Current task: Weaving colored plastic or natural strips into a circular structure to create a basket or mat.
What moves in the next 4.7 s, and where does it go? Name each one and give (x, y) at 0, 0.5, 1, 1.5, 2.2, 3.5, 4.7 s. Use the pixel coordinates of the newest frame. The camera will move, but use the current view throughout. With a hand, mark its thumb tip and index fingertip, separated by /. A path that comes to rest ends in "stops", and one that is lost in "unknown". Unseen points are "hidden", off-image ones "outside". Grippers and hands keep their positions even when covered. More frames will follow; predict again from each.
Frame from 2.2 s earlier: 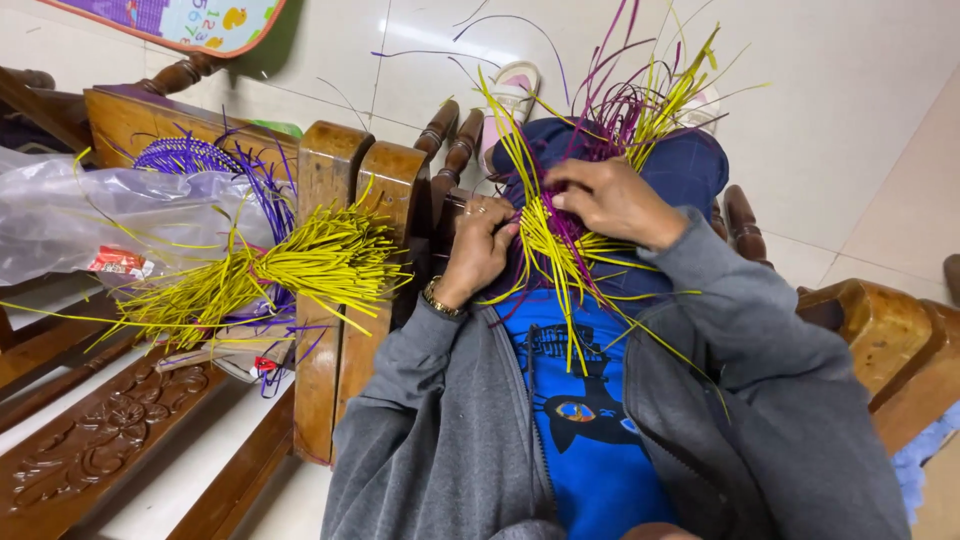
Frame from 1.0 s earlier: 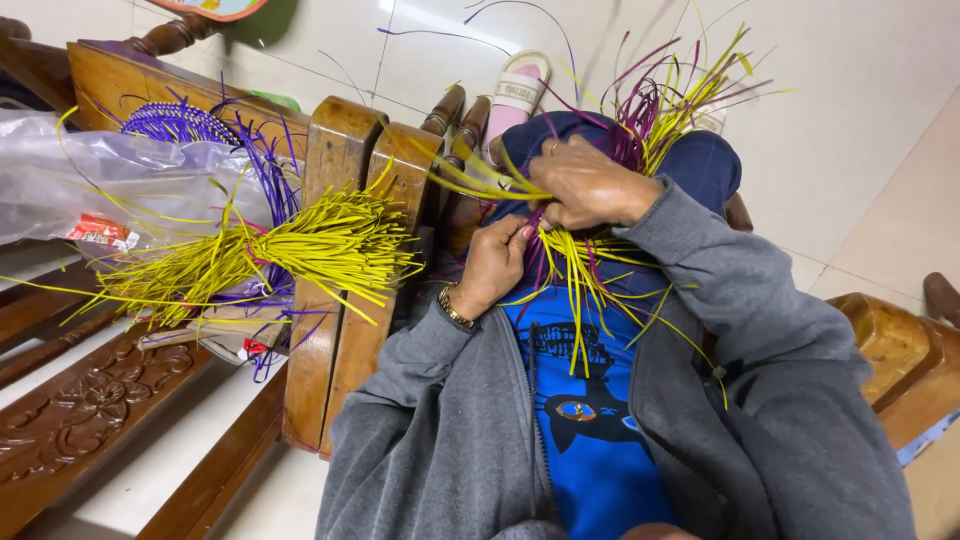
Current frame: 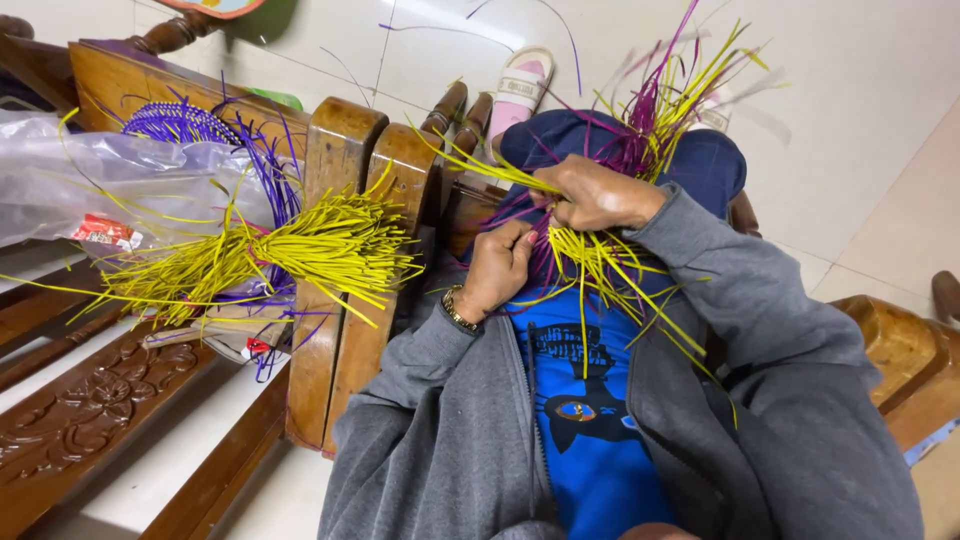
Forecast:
magenta and yellow woven piece: (582, 228) (595, 186) (600, 181) (604, 175) (592, 188) (559, 218) (558, 209)
left hand: (528, 231)/(538, 237) (557, 187)/(548, 200) (561, 177)/(561, 181) (571, 172)/(572, 175) (555, 85)/(545, 109) (507, 209)/(512, 216) (497, 238)/(494, 231)
right hand: (552, 215)/(544, 203) (538, 252)/(561, 233) (540, 245)/(562, 235) (546, 244)/(569, 237) (540, 270)/(552, 241) (545, 307)/(564, 266) (532, 268)/(545, 243)

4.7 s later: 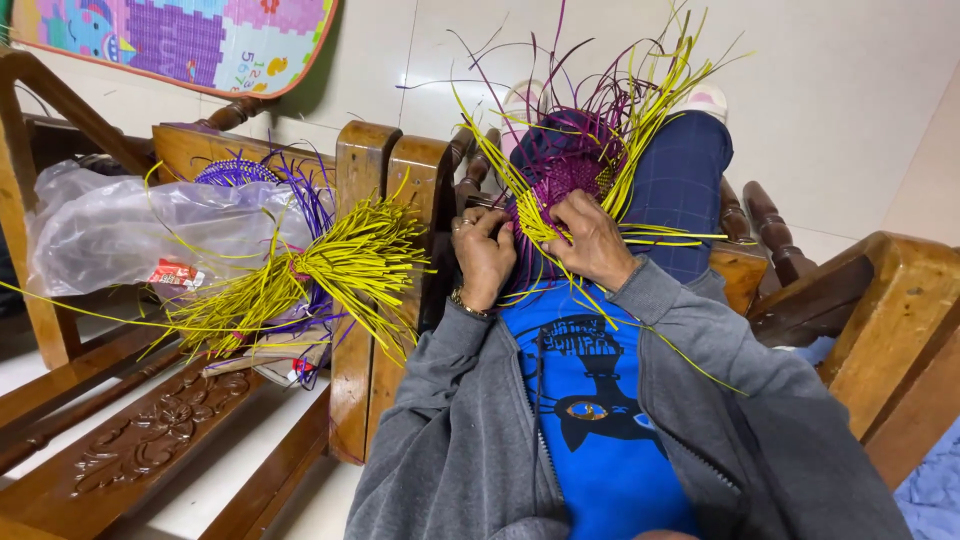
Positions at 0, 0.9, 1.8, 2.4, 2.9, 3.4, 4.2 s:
magenta and yellow woven piece: (562, 189) (569, 183) (567, 184) (567, 182) (566, 182) (564, 182) (569, 214)
left hand: (510, 225)/(507, 219) (513, 220)/(511, 216) (504, 225)/(516, 221) (516, 218)/(515, 217) (513, 220)/(510, 223) (501, 229)/(501, 231) (511, 238)/(513, 240)
right hand: (545, 246)/(553, 220) (547, 244)/(558, 221) (547, 244)/(558, 222) (548, 243)/(561, 221) (549, 240)/(559, 222) (548, 246)/(557, 223) (543, 201)/(549, 191)

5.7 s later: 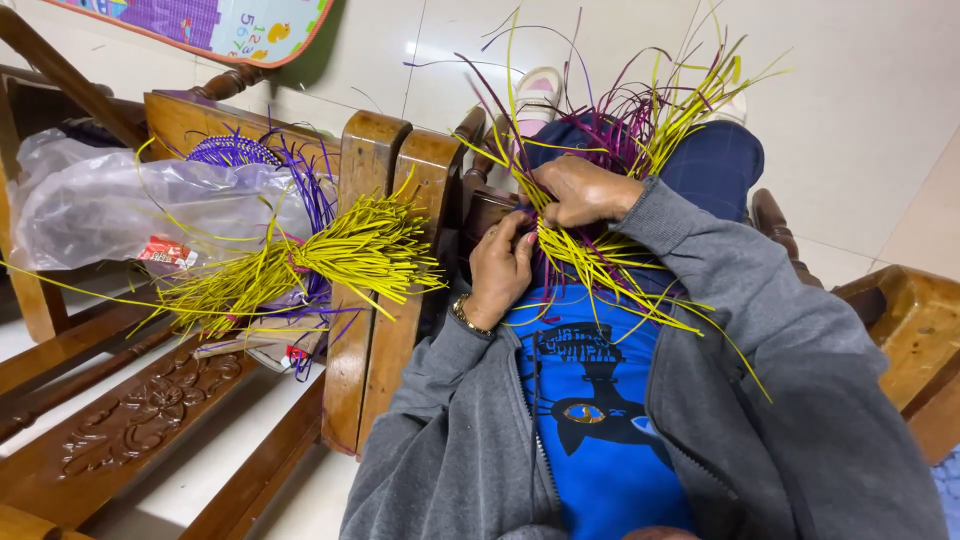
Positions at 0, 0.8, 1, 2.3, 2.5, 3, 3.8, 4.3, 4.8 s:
magenta and yellow woven piece: (582, 228) (581, 234) (581, 236) (591, 202) (599, 188) (582, 194) (574, 213) stops
left hand: (529, 233)/(529, 216) (532, 236)/(531, 235) (529, 238)/(528, 239) (537, 230)/(527, 224) (568, 205)/(550, 204) (544, 194)/(549, 205) (557, 194)/(559, 201) (572, 206)/(566, 206) (565, 210)/(565, 206)
right hand: (536, 224)/(538, 204) (539, 238)/(542, 205) (538, 227)/(541, 216) (583, 246)/(607, 200) (565, 267)/(582, 214) (560, 270)/(568, 224) (570, 196)/(557, 184) (554, 181)/(556, 182) (550, 175)/(550, 180)

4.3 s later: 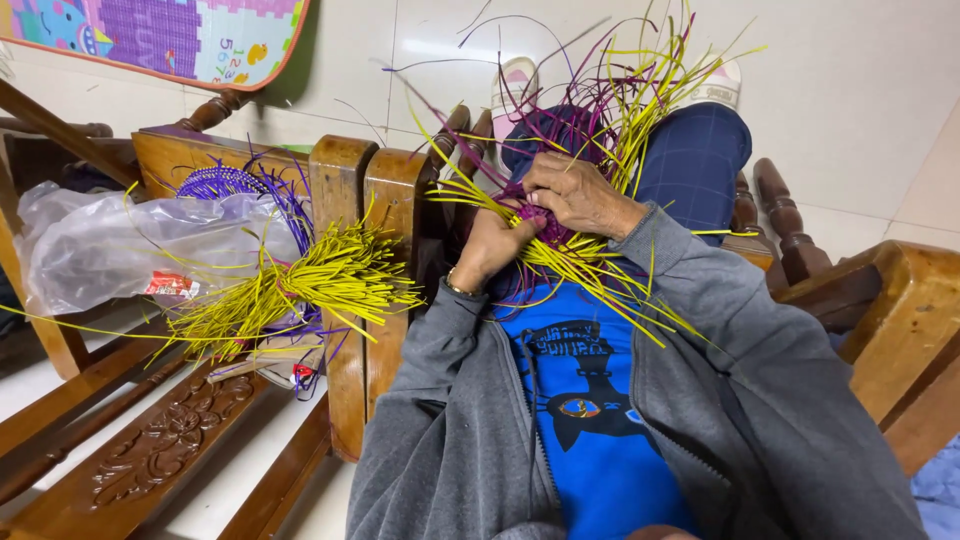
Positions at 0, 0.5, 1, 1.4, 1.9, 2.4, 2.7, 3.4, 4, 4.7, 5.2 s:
magenta and yellow woven piece: (552, 224) (554, 224) (550, 209) (558, 201) (548, 193) (537, 185) (543, 187) (514, 194) (547, 291) (553, 252) (563, 258)
left hand: (547, 217)/(540, 217) (544, 217)/(543, 213) (528, 203)/(533, 215) (561, 213)/(545, 213) (544, 212)/(531, 209) (514, 204)/(507, 202) (524, 206)/(512, 210) (501, 223)/(488, 234) (530, 345)/(525, 338) (524, 282)/(522, 273) (487, 199)/(505, 220)
right hand: (524, 194)/(526, 195) (521, 186)/(522, 191) (554, 230)/(549, 235) (547, 271)/(569, 232) (571, 291)/(584, 230) (599, 252)/(583, 209) (632, 251)/(596, 220) (584, 194)/(599, 197) (610, 354)/(645, 343) (498, 363)/(521, 331) (519, 336)/(548, 323)

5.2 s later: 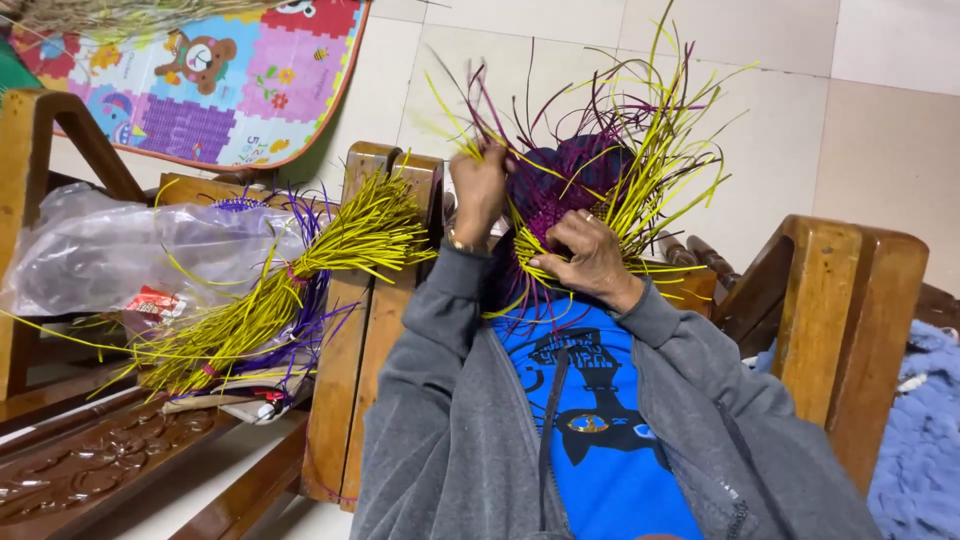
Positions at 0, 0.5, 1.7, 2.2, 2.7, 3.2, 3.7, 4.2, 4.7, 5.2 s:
left hand: (502, 149)/(515, 165) (380, 185)/(333, 175) (545, 240)/(540, 235) (532, 232)/(529, 231) (316, 242)/(318, 245) (364, 237)/(367, 225) (354, 225)/(361, 216) (371, 222)/(366, 211) (387, 225)/(386, 223) (442, 252)/(444, 249)
right hand: (529, 259)/(552, 248) (533, 259)/(551, 247) (751, 185)/(774, 178) (815, 176)/(822, 169) (813, 182)/(816, 178) (797, 183)/(805, 178) (799, 187)/(803, 182) (796, 188)/(801, 182) (796, 189)/(799, 185) (749, 198)/(753, 190)

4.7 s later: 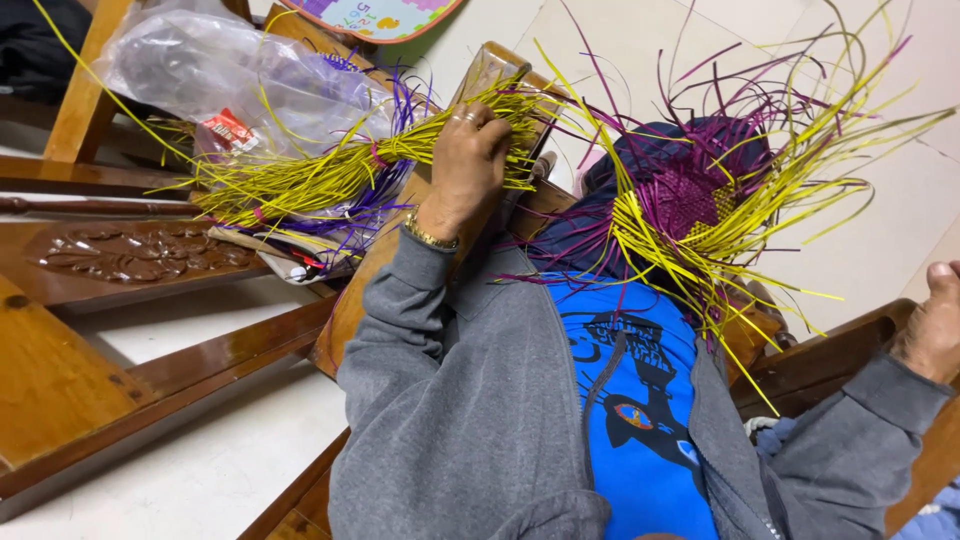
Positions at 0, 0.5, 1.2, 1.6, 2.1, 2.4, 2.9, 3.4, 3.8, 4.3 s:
single long yellow strip: hidden (486, 177) (582, 225) (596, 227) (724, 189) (774, 208) (855, 289) (719, 284) (716, 265) (713, 273)
left hand: (505, 135)/(506, 132) (557, 184)/(564, 180) (715, 305)/(726, 289) (705, 282)/(707, 273) (575, 151)/(576, 150) (558, 148)/(559, 143) (674, 307)/(679, 319) (666, 304)/(671, 314) (587, 283)/(587, 293) (653, 279)/(661, 280)
right hand: (940, 270)/(945, 267) (888, 258)/(897, 252) (728, 296)/(730, 290) (757, 303)/(752, 309) unknown

